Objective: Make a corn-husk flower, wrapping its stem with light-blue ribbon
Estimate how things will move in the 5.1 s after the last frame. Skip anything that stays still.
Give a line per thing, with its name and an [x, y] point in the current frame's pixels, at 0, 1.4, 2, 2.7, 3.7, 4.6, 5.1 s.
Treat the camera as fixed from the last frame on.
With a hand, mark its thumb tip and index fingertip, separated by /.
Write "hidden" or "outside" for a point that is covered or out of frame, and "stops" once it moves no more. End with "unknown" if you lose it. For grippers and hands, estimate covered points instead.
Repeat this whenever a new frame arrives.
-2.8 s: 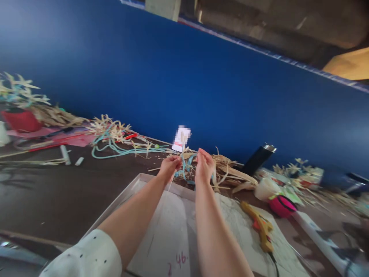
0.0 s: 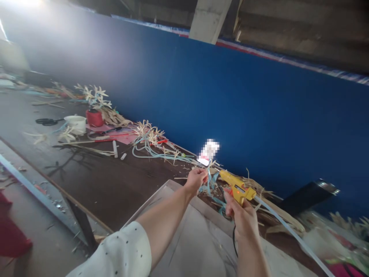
yellow hot glue gun: [238, 187] [231, 187] [231, 187] [232, 188] [231, 188] [243, 188] [323, 270]
right hand: [226, 192]/[226, 190] [223, 193]/[227, 208] [222, 192]/[226, 207] [223, 193]/[226, 206] [222, 192]/[226, 206] [233, 191]/[236, 203] [295, 272]/[306, 272]

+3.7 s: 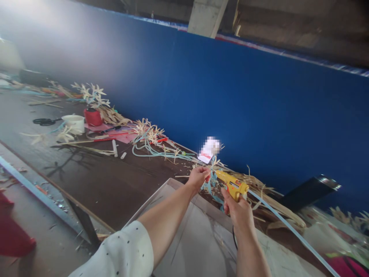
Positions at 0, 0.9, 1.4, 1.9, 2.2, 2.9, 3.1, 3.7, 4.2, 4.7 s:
yellow hot glue gun: [233, 185] [246, 185] [327, 265] outside [306, 266] stops
right hand: [224, 189]/[227, 202] [234, 188]/[238, 200] [297, 266]/[307, 266] outside outside [215, 172]/[212, 169] [215, 175]/[212, 170] [216, 174]/[214, 172] stops

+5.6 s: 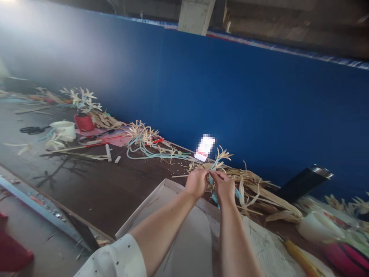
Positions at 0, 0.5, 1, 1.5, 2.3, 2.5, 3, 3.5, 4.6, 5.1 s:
corn-husk flower with blue-wrapped stem: [216, 163] [215, 163] [212, 163] [211, 163] [210, 163] [211, 163] [209, 163] [208, 163] [215, 162] [212, 162]

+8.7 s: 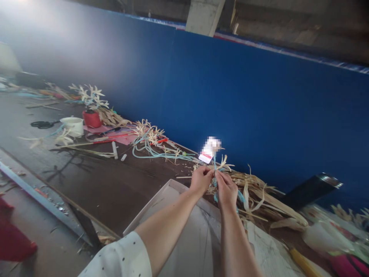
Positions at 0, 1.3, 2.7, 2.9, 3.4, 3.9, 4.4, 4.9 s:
corn-husk flower with blue-wrapped stem: [215, 164] [215, 165] [222, 164] [223, 165] [226, 166] [224, 166] stops
left hand: [214, 170]/[212, 175] [214, 171]/[213, 175] [218, 171]/[217, 176] [225, 178]/[220, 181] [224, 178]/[219, 178] [221, 171]/[217, 177] stops
right hand: [217, 173]/[216, 171] [217, 173]/[216, 171] [224, 173]/[220, 171] stops

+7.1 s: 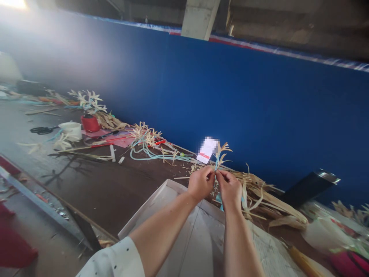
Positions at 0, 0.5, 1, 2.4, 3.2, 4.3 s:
corn-husk flower with blue-wrapped stem: [217, 163] [217, 163] [221, 163] [223, 163] [222, 165] [226, 166]

